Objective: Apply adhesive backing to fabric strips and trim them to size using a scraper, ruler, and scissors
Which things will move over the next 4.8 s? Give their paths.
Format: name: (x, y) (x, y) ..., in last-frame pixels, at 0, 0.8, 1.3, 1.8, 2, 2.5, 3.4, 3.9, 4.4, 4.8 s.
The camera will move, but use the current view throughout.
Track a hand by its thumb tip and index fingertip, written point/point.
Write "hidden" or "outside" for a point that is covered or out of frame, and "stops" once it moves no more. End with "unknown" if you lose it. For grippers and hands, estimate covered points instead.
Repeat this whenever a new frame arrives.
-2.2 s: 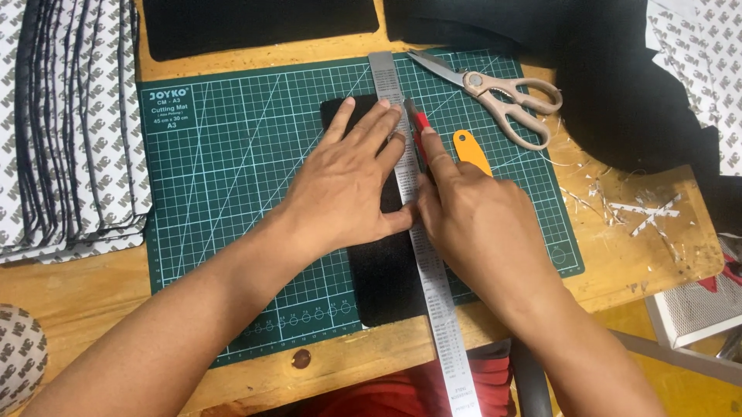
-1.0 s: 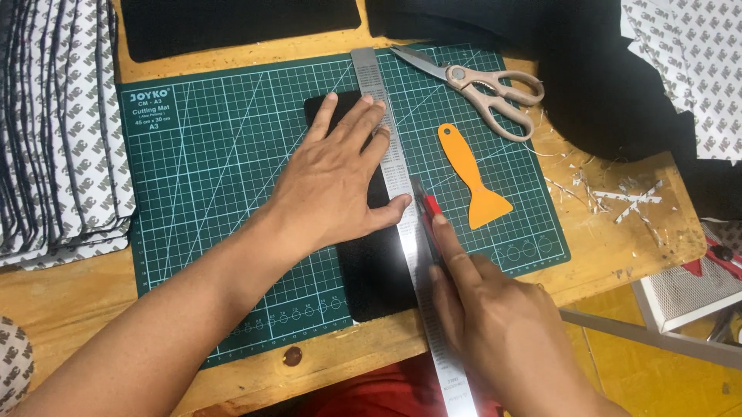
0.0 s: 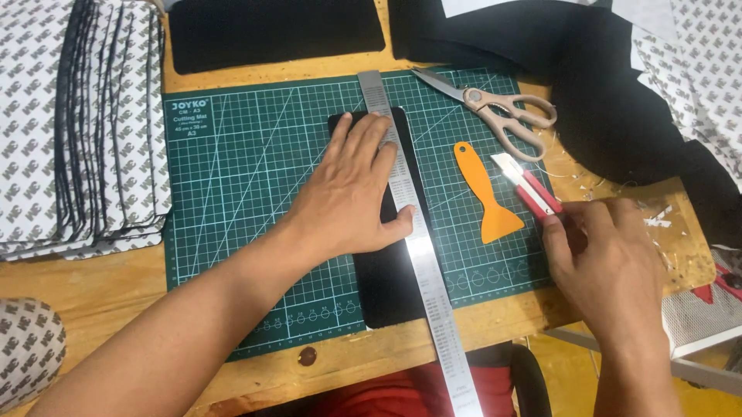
steel ruler: (422, 253) (415, 241) (412, 235) (424, 230) (434, 230) (440, 236) stops
black fabric strip with adhesive backing: (384, 257) (379, 247) (376, 225) (380, 228) (380, 221) (375, 213) stops
thin white sliver of backing paper: hidden hidden hidden hidden (395, 131) (405, 144) (425, 148) (473, 89) (541, 110) (611, 209)
left hand: (414, 214)/(393, 150) (401, 181)/(386, 134) (374, 160)/(362, 110) (353, 143)/(357, 84) (344, 130)/(340, 70) (342, 124)/(334, 55) (360, 127)/(353, 105) (354, 122)/(348, 104) (351, 117)/(351, 100) (352, 118)/(354, 100)
right hand: (549, 223)/(571, 211) (415, 112)/(408, 108) (386, 141)/(408, 108) (386, 156)/(402, 107) (396, 152)/(407, 104) (405, 118)/(403, 109) (434, 100)/(430, 103) (484, 89)/(478, 93) (547, 112)/(538, 103) (625, 206)/(626, 198)

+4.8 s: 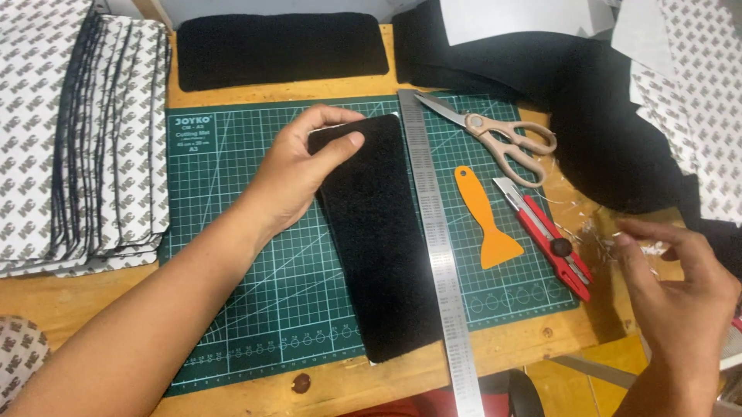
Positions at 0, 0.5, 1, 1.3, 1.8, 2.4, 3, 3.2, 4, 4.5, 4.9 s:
black fabric strip with adhesive backing: (379, 234) (380, 236) (378, 237) (377, 236) (377, 237) (377, 238) (380, 235) (382, 232) (362, 207) (338, 210) (341, 211)
left hand: (359, 139)/(361, 121) (359, 141)/(360, 121) (356, 138)/(359, 120) (355, 137)/(358, 120) (354, 138)/(358, 121) (354, 137)/(359, 120) (350, 136)/(353, 116) (349, 137)/(355, 114) (315, 101)/(320, 91) (305, 100)/(308, 94) (310, 102)/(316, 103)
right hand: (628, 234)/(629, 227) (634, 254)/(633, 242) (632, 245)/(638, 237) (643, 252)/(639, 235) (638, 243)/(644, 238) (649, 250)/(643, 230) (645, 247)/(645, 237) (648, 254)/(637, 237) (633, 245)/(641, 244) (656, 241)/(644, 240) (655, 249)/(653, 235)

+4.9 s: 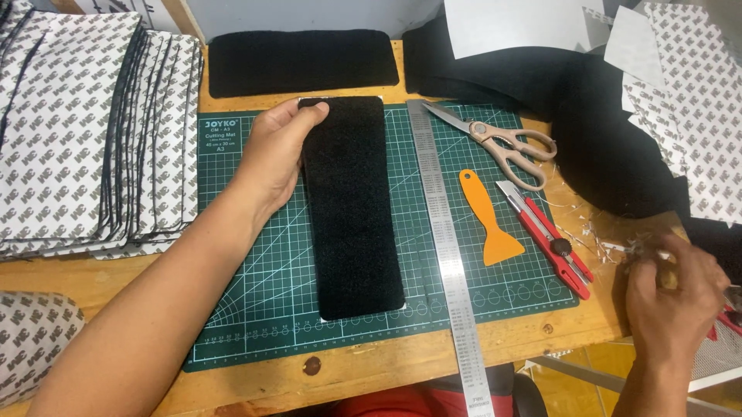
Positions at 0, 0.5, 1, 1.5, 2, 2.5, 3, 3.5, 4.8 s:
black fabric strip with adhesive backing: (351, 207) (354, 209) (354, 209) (356, 209) (355, 207) (351, 219) (346, 224) (334, 241) (308, 254)
beige-handled scissors: (494, 138) (494, 138) (494, 138) (494, 138) (494, 138) (491, 139) (489, 108) (427, 119) (411, 146)
left hand: (326, 107)/(331, 109) (331, 113)/(336, 104) (331, 114)/(338, 93) (326, 105)/(337, 87) (334, 116)/(336, 89) (346, 126)/(348, 119) (346, 131)/(359, 105) (330, 123)/(359, 118) (301, 150)/(323, 132)
right hand: (653, 252)/(651, 239) (640, 245)/(653, 247) (660, 248)/(671, 241) (633, 235)/(626, 225) (523, 165)/(528, 146) (503, 162)/(513, 131) (529, 152)/(500, 114) (469, 168)/(446, 103) (431, 190)/(406, 155)

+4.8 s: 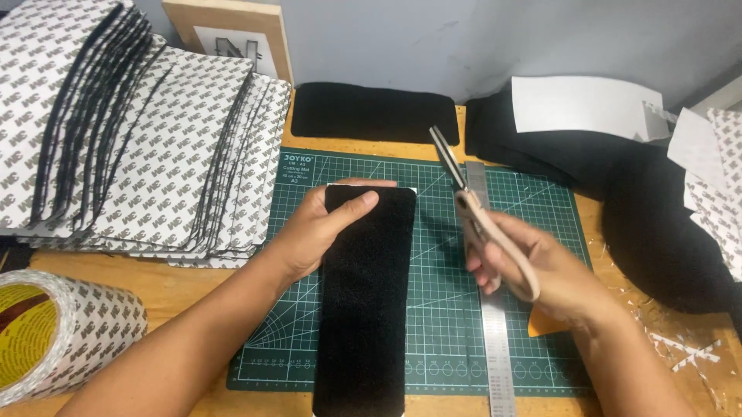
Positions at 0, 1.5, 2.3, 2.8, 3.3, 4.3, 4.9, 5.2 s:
black fabric strip with adhesive backing: (364, 299) (374, 309) (378, 309) (381, 309) (381, 309) (378, 309) (373, 308) (370, 309)
beige-handled scissors: (475, 212) (453, 243) stops
left hand: (376, 201)/(395, 186) (386, 213)/(404, 197) stops
right hand: (489, 256)/(464, 216) (459, 293)/(430, 252) (455, 288)/(430, 256) (456, 284)/(430, 257) (454, 282)/(428, 255) (454, 276)/(433, 257) (454, 274)/(436, 251) (456, 276)/(438, 249)

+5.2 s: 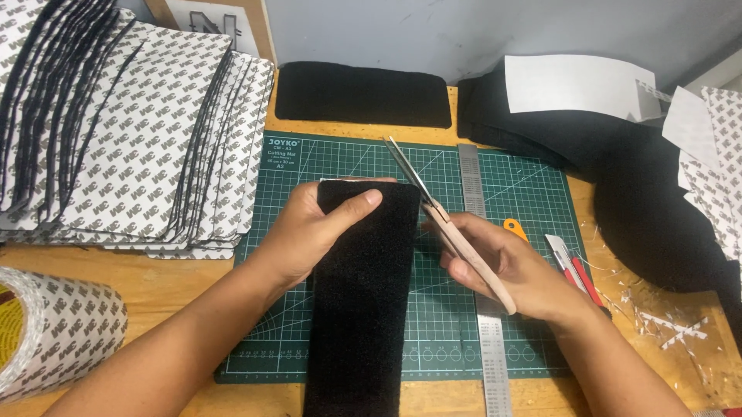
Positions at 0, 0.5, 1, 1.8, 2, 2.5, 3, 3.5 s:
black fabric strip with adhesive backing: (361, 297) (349, 297) (336, 299) (364, 313) (372, 308) (346, 319) (345, 315) (307, 280)
beige-handled scissors: (445, 225) (446, 227) (446, 232) (473, 185) (483, 185) (459, 201) (450, 213) (463, 230)
left hand: (382, 195)/(390, 183) (381, 199)/(391, 188) (377, 203)/(387, 193) (398, 243)/(404, 225) (391, 229)/(400, 216) (401, 233)/(414, 216) (394, 241)/(404, 234) (393, 224)/(393, 220)
right hand: (449, 261)/(430, 234) (453, 265)/(432, 234) (455, 271)/(439, 236) (443, 238)/(453, 201) (450, 236)/(459, 200) (438, 251)/(443, 215) (430, 260)/(434, 223) (470, 282)/(443, 248)

